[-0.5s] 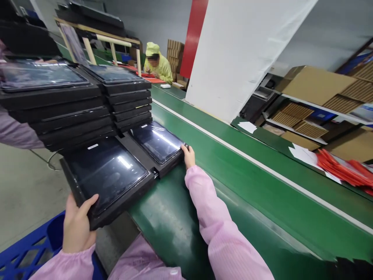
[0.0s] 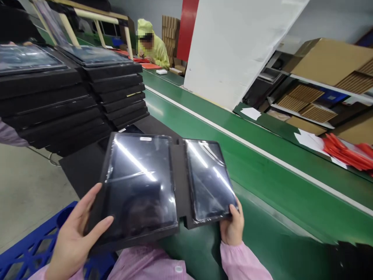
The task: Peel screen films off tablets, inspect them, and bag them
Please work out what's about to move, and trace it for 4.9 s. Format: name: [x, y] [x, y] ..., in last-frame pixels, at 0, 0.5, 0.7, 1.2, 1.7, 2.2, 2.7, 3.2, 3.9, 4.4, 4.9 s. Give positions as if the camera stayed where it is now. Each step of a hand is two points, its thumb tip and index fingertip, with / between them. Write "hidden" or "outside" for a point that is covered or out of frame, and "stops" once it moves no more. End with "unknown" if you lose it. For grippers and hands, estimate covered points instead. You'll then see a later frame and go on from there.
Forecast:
black foam tray: [181, 185] [226, 236] [222, 229] [213, 233] stops
black tablet with white label: [140, 185] [191, 212] [192, 207] [189, 202] stops
black tablet with white label: [210, 180] [261, 253] [254, 249] [236, 256] stops
clear screen film: [140, 185] [194, 211] [198, 206] [194, 200] [194, 200] [188, 196] [186, 194] [206, 205] [211, 205] [211, 214] [188, 207]
clear screen film: [210, 180] [261, 253] [254, 249] [236, 256] stops
left hand: [112, 213]/[98, 187] [172, 215]/[173, 193] [166, 214]/[170, 192] [159, 229]/[168, 210] [162, 233]/[167, 194] [163, 234]/[168, 193] [163, 234]/[167, 192] [164, 231]/[167, 192] [164, 232]/[167, 192] [164, 229]/[167, 193] [156, 211]/[167, 193]

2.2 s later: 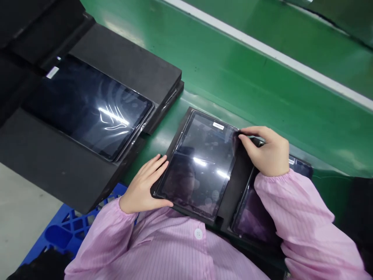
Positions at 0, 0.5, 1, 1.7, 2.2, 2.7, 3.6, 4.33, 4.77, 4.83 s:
clear screen film: [199, 164] [196, 161] [229, 175] [237, 175] [234, 182] [199, 171] [159, 163] [198, 169] stops
clear screen film: [259, 206] [259, 206] [259, 206] [259, 206] [259, 206] [259, 206] [259, 206] [259, 206] [285, 207] [280, 200]
left hand: [174, 203]/[170, 162] [174, 203]/[169, 160] [174, 202]/[169, 160] [174, 202]/[169, 160] [173, 199]/[169, 162] [160, 182]/[169, 162] [162, 182]/[167, 162] [241, 238]/[255, 227] [266, 247]/[253, 239] [255, 234]/[247, 228]
right hand: [238, 135]/[237, 131] [236, 144]/[237, 144] [241, 148]/[249, 154] [246, 145]/[258, 152] [244, 145]/[252, 156] [245, 163]/[232, 165] [229, 125]/[224, 101] [325, 167]/[322, 163] [322, 172]/[321, 170] [322, 174]/[321, 170]

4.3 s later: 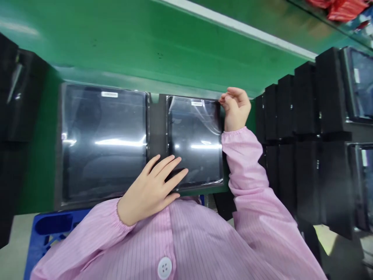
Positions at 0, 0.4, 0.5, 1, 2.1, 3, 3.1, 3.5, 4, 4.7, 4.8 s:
black tablet with white label: [105, 144] [105, 144] [105, 144] [105, 144] [105, 144] [105, 144] [105, 144] [105, 144] [105, 144] [109, 161] [102, 165]
black tablet with white label: [196, 143] [196, 143] [196, 143] [196, 143] [196, 143] [206, 145] [208, 145] [174, 156] [119, 149] [106, 154] [97, 158]
clear screen film: [196, 143] [200, 140] [198, 137] [169, 134] [232, 156] [206, 142] [209, 144] [179, 151] [122, 147] [106, 152] [98, 155]
left hand: [178, 187]/[185, 171] [190, 182]/[184, 182] [179, 177]/[176, 176] [153, 186]/[157, 188] [176, 174]/[167, 146] [193, 167]/[180, 134] [194, 172]/[185, 138] [132, 179]/[141, 158] [83, 151]/[85, 140] [89, 145]/[83, 136] [69, 155]/[70, 140]
right hand: [226, 91]/[225, 89] [227, 98]/[226, 96] [228, 100]/[226, 96] [220, 107]/[218, 112] [264, 107]/[253, 123] [222, 161]/[226, 150] [223, 161]/[226, 149] [198, 165]/[210, 142] [141, 164]/[160, 137] [142, 163]/[156, 137] [142, 164]/[153, 135]

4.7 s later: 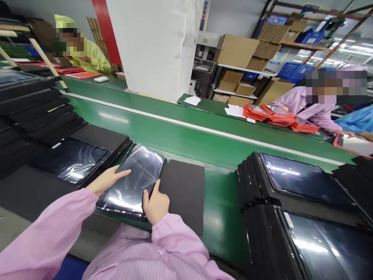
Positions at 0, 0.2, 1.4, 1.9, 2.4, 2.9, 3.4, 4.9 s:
black tablet with white label: [132, 185] [129, 185] [160, 159] [177, 164] [177, 163] [177, 163] [177, 163] [178, 168]
black tablet with white label: [133, 180] [130, 180] [157, 160] [173, 165] [173, 163] [173, 164] [173, 164] [173, 168]
clear screen film: [133, 180] [130, 180] hidden [169, 163] stops
right hand: [145, 192]/[158, 181] [145, 192]/[157, 179] [161, 133]/[170, 124] [175, 132]/[180, 127] [178, 131]/[181, 128] stops

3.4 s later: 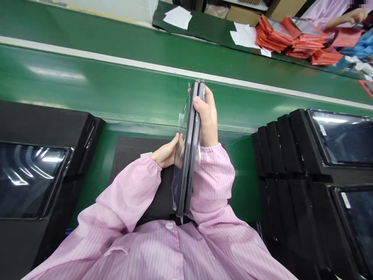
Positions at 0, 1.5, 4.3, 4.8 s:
black tablet with white label: [194, 149] [198, 157] [202, 176] [210, 176]
black tablet with white label: [185, 149] [188, 156] [190, 175] [195, 174]
clear screen film: [180, 151] [183, 156] [186, 174] [191, 174]
right hand: [195, 96]/[192, 84] [202, 98]/[198, 85] [226, 89]/[204, 78] [230, 90]/[208, 77]

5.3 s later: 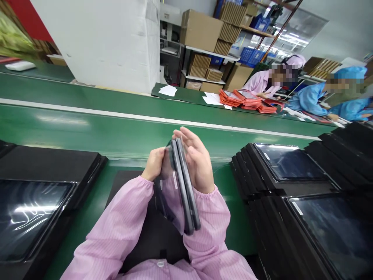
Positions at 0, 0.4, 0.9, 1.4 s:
black tablet with white label: [188, 185] [182, 188] [187, 215] [210, 201]
black tablet with white label: [174, 187] [171, 189] [174, 216] [186, 199]
clear screen film: [170, 187] [166, 191] [168, 216] [185, 198]
right hand: [191, 145]/[184, 130] [174, 160]/[167, 140] [186, 196]/[174, 152] [206, 188]/[186, 152]

